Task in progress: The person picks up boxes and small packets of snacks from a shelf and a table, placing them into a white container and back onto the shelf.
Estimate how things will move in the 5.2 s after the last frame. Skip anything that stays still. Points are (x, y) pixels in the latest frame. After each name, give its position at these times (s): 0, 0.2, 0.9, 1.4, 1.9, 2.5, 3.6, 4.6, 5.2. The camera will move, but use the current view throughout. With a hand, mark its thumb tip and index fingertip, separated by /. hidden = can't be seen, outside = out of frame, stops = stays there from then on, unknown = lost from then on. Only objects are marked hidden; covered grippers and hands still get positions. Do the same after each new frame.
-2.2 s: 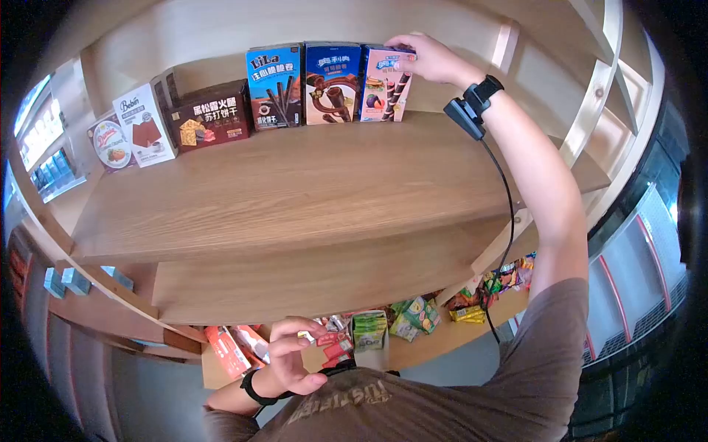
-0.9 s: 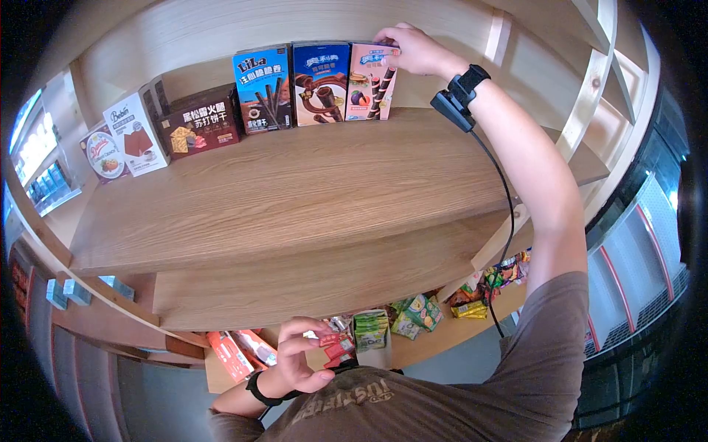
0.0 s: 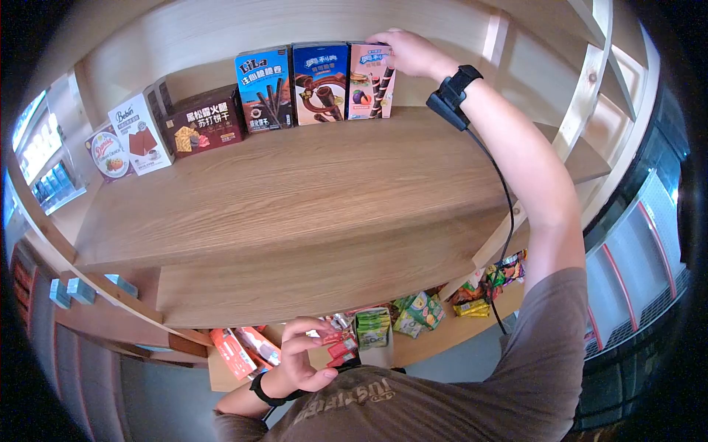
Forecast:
pink-red snack box: (343, 349) (343, 349) (343, 349) (343, 349) (343, 349) (343, 349) (343, 349) (333, 359) (311, 373)
left hand: (337, 373)/(318, 339) (340, 372)/(321, 340) (347, 378)/(325, 348) (332, 368)/(311, 344) (321, 359)/(314, 347) (308, 380)/(298, 375) outside (337, 367)/(318, 348) (311, 380)/(306, 384)
right hand: (383, 59)/(371, 40) (386, 58)/(372, 41) (385, 59)/(377, 42) (402, 62)/(397, 30) (442, 226)/(447, 192) (451, 209)/(449, 186) (465, 239)/(472, 222) (438, 416)/(435, 417) (428, 405)/(427, 406)

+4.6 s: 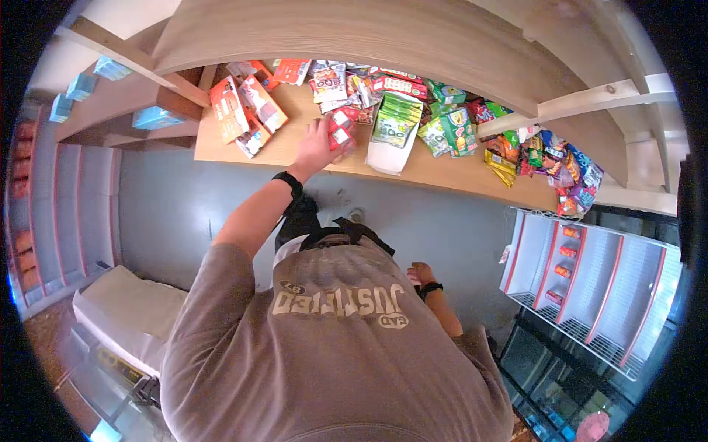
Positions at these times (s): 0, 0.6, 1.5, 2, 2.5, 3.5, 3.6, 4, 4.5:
pink-red snack box: (340, 135) (309, 150) (336, 128) stops
stack of red and green snack boxes: (398, 84) (398, 84) (398, 84) hidden hidden (439, 138) (443, 134) (456, 116) (432, 95)
left hand: (340, 145)/(328, 113) (305, 156)/(298, 162) (347, 91)/(340, 72) (384, 95)/(386, 84) (391, 88)/(391, 80) (447, 168)/(446, 107) (466, 170)/(462, 97) (444, 77)/(446, 71) (398, 56)/(408, 44)
right hand: (413, 263)/(409, 262) (410, 244)/(408, 245) (409, 261)/(405, 261) (385, 275)/(381, 273) (386, 271)/(382, 272) (476, 160)/(496, 130) (481, 157)/(501, 127) (515, 140)/(538, 114) (458, 74)/(474, 51)

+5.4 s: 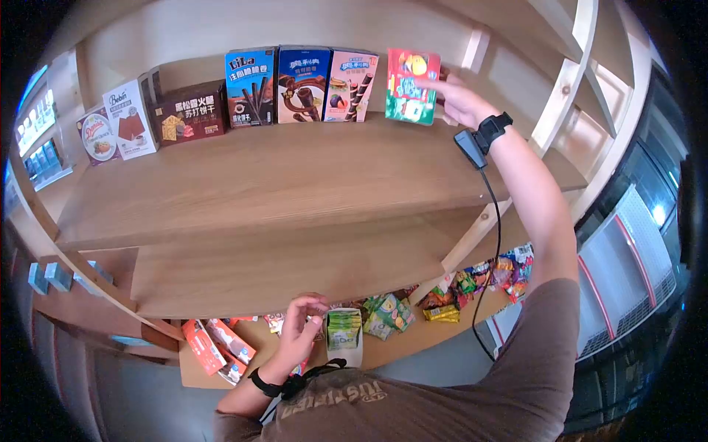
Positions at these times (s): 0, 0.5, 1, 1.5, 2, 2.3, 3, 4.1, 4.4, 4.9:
stack of red and green snack boxes: (412, 86) (399, 96) (391, 96) hidden hidden hidden hidden hidden hidden hidden
green SpongeBob snack box: (394, 313) (394, 313) (394, 313) (394, 313) (394, 313) (393, 312) (394, 328) (411, 327) (434, 327) (447, 304)
green SpongeBob snack box: hidden hidden hidden hidden hidden hidden hidden (385, 303) (391, 313) (417, 301)
left hand: (320, 318)/(318, 301) (341, 301)/(337, 284) (341, 296)/(339, 280) (333, 300)/(329, 287) (318, 296)/(315, 284) (334, 318)/(336, 308) (374, 299)/(367, 296) (373, 288)/(374, 290) (386, 309)/(385, 304) (417, 307)/(411, 294)
right hand: (416, 85)/(418, 70) (405, 104)/(402, 90) (401, 106)/(398, 94) (488, 178)/(473, 169) (398, 327)/(413, 300) (395, 330)/(409, 304) (397, 337)/(413, 323) (425, 322)/(419, 325) (448, 319)/(440, 318) (466, 299)/(454, 287)

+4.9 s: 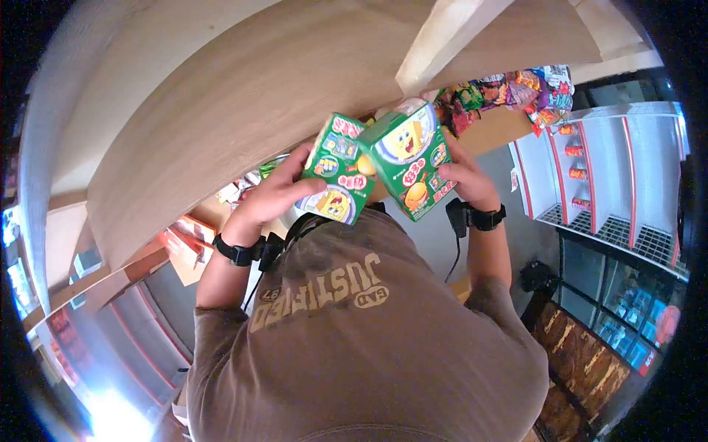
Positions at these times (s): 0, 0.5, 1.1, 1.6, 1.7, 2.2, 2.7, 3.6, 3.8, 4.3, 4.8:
green SpongeBob snack box: (412, 158) (345, 109) (315, 134) (251, 199) (245, 192) (211, 136) (192, 190) hidden hidden hidden hidden
green SpongeBob snack box: (337, 171) (294, 141) (287, 177) (265, 182) (263, 167) (252, 86) (260, 99) hidden hidden hidden hidden
left hand: (328, 190)/(331, 154) (276, 167)/(262, 119) (262, 141)/(271, 131) (273, 130)/(288, 129) (237, 118)/(270, 110) (257, 143)/(209, 90) (271, 176)/(216, 116) (207, 324)/(182, 257) (202, 329)/(175, 270) unknown
right hand: (438, 169)/(421, 132) (399, 123)/(387, 96) (396, 132)/(375, 108) (349, 171)/(330, 147) (350, 171)/(330, 137) (292, 148)/(294, 69) (307, 161)/(299, 78) unknown

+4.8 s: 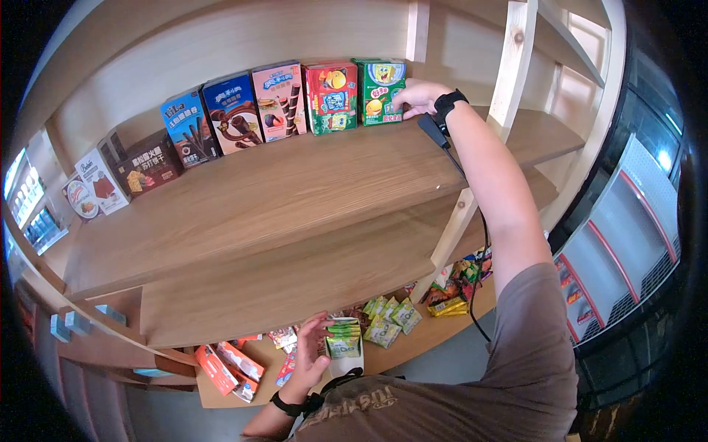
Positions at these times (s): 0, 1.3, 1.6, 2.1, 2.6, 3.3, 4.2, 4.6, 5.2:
green SpongeBob snack box: (383, 92) hidden hidden hidden hidden hidden (376, 119) hidden hidden
white container of green candy packets: (344, 345) (344, 345) (344, 345) (345, 345) (349, 346) (381, 336) (364, 258) stops
right hand: (392, 108)/(385, 99) (424, 267)/(411, 256) (413, 340)/(409, 339) (384, 365)/(383, 365) (364, 353)/(363, 344) (398, 334)/(401, 334) (383, 255)/(381, 252) (405, 278)/(396, 274) (388, 333)/(399, 317)

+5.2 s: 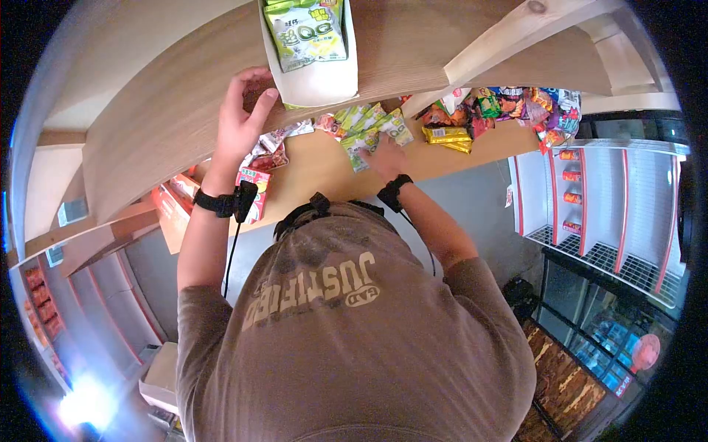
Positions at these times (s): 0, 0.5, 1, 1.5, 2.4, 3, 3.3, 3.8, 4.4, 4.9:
white container of green candy packets: (311, 46) (311, 46) (311, 46) (311, 46) (311, 46) (311, 46) (311, 46) (299, 28) (303, 33) (302, 37)
green QQ candy packet: (361, 151) (362, 155) (379, 147) (373, 173) (312, 97) (292, 65) (321, 48) (300, 27) (301, 23) (297, 30)
green QQ candy packet: (395, 128) (395, 128) (385, 128) (376, 158) (400, 79) (330, 87) (326, 85) (309, 39) (307, 42) (304, 49)
left hand: (272, 91)/(266, 74) (267, 88)/(262, 73) (262, 88)/(260, 74) (255, 88)/(254, 76) (270, 104)/(289, 89) (272, 78)/(297, 56) (325, 107)/(302, 57) (313, 100)/(312, 81) (331, 118)/(331, 94) (336, 116)/(331, 88)
right hand: (364, 153)/(383, 135) (368, 159)/(377, 151) (388, 137)/(399, 130) (382, 166)/(384, 155) (433, 76)/(425, 67) (340, 75)/(353, 58) (337, 97)/(347, 47) (324, 47)/outside (324, 29)/(320, 9) (315, 46)/(287, 6)

